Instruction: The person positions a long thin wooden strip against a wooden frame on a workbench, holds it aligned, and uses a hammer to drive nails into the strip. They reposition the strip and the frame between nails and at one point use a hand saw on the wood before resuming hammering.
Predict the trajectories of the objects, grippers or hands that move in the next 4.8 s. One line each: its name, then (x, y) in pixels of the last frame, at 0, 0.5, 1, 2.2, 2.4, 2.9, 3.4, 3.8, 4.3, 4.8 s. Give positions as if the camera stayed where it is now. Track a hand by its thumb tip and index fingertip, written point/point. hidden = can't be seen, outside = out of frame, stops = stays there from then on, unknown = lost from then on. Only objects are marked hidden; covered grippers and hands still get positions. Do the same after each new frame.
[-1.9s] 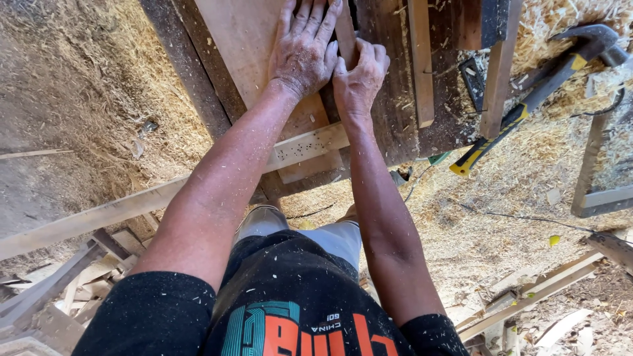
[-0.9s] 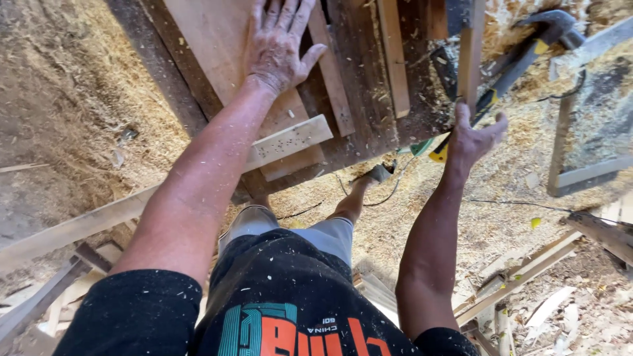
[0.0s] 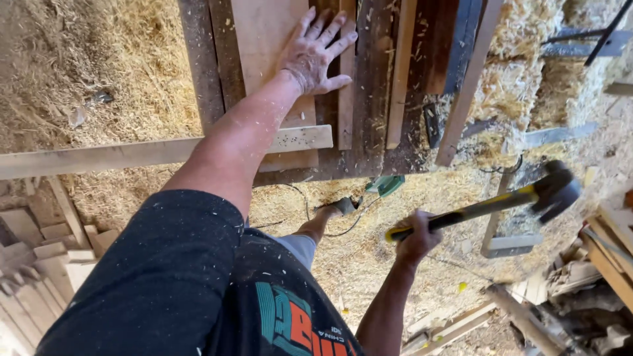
claw hammer with yellow and black handle: (494, 205) (379, 197) (361, 180) (385, 205) (391, 191) (405, 98) outside outside outside outside
left hand: (347, 82)/(352, 34) (346, 78)/(351, 33) (348, 77)/(353, 31) (358, 31)/outside (354, 33)/outside (349, 47)/outside (343, 52)/(345, 4) stops
right hand: (423, 210)/(422, 215) (357, 198)/(348, 199) (348, 189)/(343, 195) (367, 212)/(368, 213) (372, 202)/(375, 196) (402, 112)/(385, 112) outside outside outside outside

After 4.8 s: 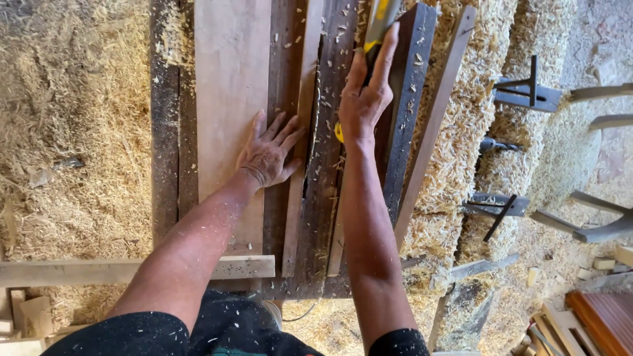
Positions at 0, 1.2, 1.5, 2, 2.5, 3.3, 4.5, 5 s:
claw hammer with yellow and black handle: (372, 44) (408, 261) (440, 275) (423, 241) (423, 241) (423, 241) (423, 241) (428, 263)
long pale wooden strip with nail holes: (74, 272) (74, 272) (74, 272) (74, 272) (74, 272) (74, 272) (17, 304) (41, 302)
wide flat wooden board: (230, 119) (230, 119) (230, 119) (230, 119) (230, 119) (230, 119) (283, 159) (302, 179)
thin wooden slat: (431, 129) (431, 129) (431, 129) (456, 134) (441, 196) stops
left hand: (299, 161)/(301, 125) (304, 162)/(307, 126) (307, 166)/(285, 132) (300, 166)/(289, 137) (294, 165)/(283, 134) (291, 167)/(290, 141) (109, 278)/(111, 241) (130, 278)/(137, 243)
right hand: (355, 55)/(392, 30) (384, 294)/(405, 280) (434, 304)/(431, 304) (419, 201)/(426, 201) (331, 59)/(340, 58) (273, 263)/(282, 256) (346, 329)/(355, 321) (383, 312)/(406, 315)

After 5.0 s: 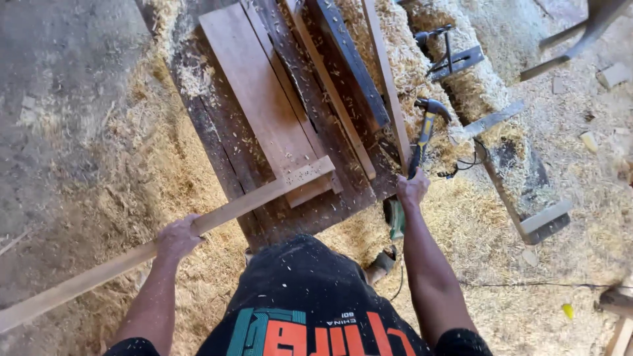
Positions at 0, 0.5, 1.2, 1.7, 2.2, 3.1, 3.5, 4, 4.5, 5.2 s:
claw hammer with yellow and black handle: (423, 141) (433, 149) (357, 202) (379, 133) (328, 10) (307, 7) (424, 66) (437, 124) (423, 109) (423, 109)
long pale wooden strip with nail holes: (153, 248) (158, 249) (174, 239) (185, 233) (192, 237) (194, 231) (180, 230) (188, 211) (186, 208) (213, 195)
wide flat wooden board: (265, 104) (259, 104) (287, 76) stops
thin wooden slat: (384, 69) (384, 69) (384, 69) (384, 69) (384, 69) (384, 69) (384, 69) (384, 69) (397, 50) (370, 205)
left hand: (205, 244)/(198, 219) (204, 243)/(198, 219) (204, 240)/(198, 215) (208, 237)/(207, 212) (215, 236)/(212, 212) (218, 232)/(214, 208) (206, 230)/(207, 211) (206, 219)/(203, 194) (213, 212)/(211, 189) (226, 205)/(217, 185)
right hand: (399, 175)/(417, 165) (410, 179)/(414, 190) (349, 216)/(357, 218) (358, 142)/(361, 146) (342, 33)/(335, 54) (320, 19)/(324, 49) (419, 97)/(411, 115) (430, 141)/(442, 139) (419, 138)/(426, 134) (495, 235)/(506, 222)

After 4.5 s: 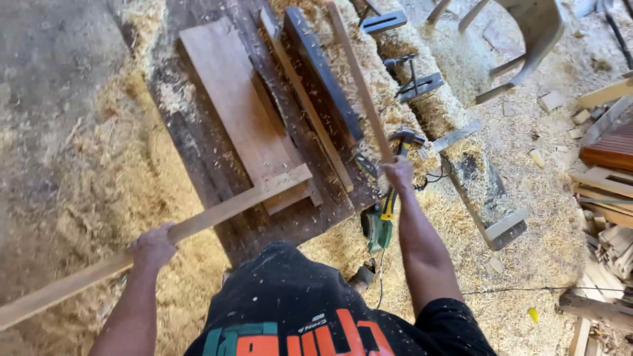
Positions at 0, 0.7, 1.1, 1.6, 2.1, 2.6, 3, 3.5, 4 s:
long pale wooden strip with nail holes: (148, 245) (186, 233) (158, 245) (140, 243) (152, 239) (148, 243) (157, 236) (168, 240) (173, 243)
thin wooden slat: (359, 81) (322, 230) (297, 229) (230, 132) (234, 131) (232, 130) (226, 119) (235, 137) (221, 113)
left hand: (178, 247)/(176, 223) (192, 239)/(182, 218) (182, 238)/(182, 219) (172, 233)/(171, 210) (172, 232)/(172, 210) (177, 232)/(175, 210) (177, 228)/(174, 209) (178, 233)/(176, 213) (186, 227)/(186, 213)
right hand: (383, 165)/(390, 160) (452, 262)/(461, 250) (391, 258)/(398, 250) (263, 208)/(275, 200) (269, 209)/(281, 207) (267, 211)/(280, 209) (268, 212)/(282, 210) (267, 212)/(283, 210) (264, 174)/(268, 168)

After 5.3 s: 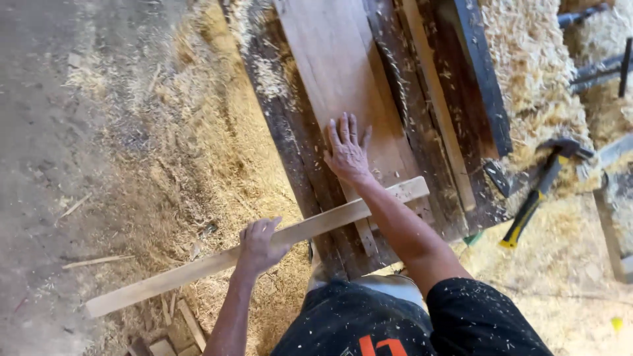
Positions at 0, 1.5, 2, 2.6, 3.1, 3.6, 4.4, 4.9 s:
claw hammer with yellow and black handle: (539, 193) (539, 193) (539, 193) (539, 193) (539, 193) (534, 189) outside (302, 2)
long pale wooden strip with nail holes: (259, 246) (249, 234) (244, 246) stops
thin wooden slat: (320, 119) (320, 119) (316, 145) (306, 116) (308, 126) (298, 106) stops
left hand: (286, 248)/(280, 220) (337, 185)/(309, 162) (336, 177)/(311, 156) (333, 132)/(300, 121) (370, 140)/(319, 118) (369, 139)/(327, 113) (362, 134)/(323, 109) (362, 134)/(325, 110)
right hand: (325, 157)/(332, 125) (376, 227)/(379, 208) (376, 229)/(381, 207) (390, 234)/(388, 212) (385, 232)/(385, 212) (504, 206)/(532, 208) (322, 57)/(329, 71) (304, 53)/(320, 58)

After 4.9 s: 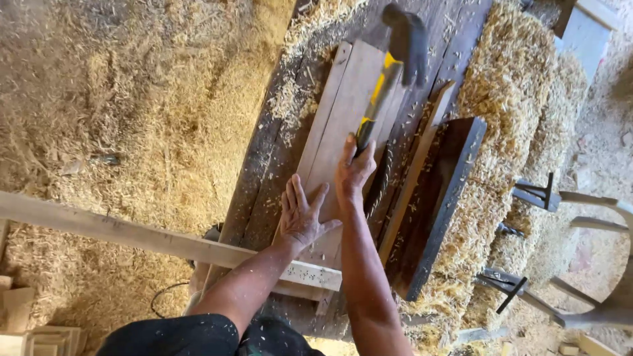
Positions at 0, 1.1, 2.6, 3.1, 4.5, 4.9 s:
claw hammer with yellow and black handle: (376, 104) outside (379, 297) (370, 292) stops
long pale wooden strip with nail holes: (148, 238) (148, 238) (190, 239) (190, 245) (172, 240) (187, 246)
wide flat wooden board: (338, 163) (338, 163) (338, 163) (330, 214) (333, 214) (329, 223)
left hand: (339, 225)/(324, 184) (310, 238)/(293, 200) (261, 270)/(288, 250) (263, 269)/(289, 249) (258, 267)/(285, 246) (268, 274)/(282, 248)
right hand: (348, 137)/(353, 146) outside (366, 312)/(375, 313) (351, 272)/(353, 268) (278, 305)/(302, 298) (314, 303)/(323, 283)

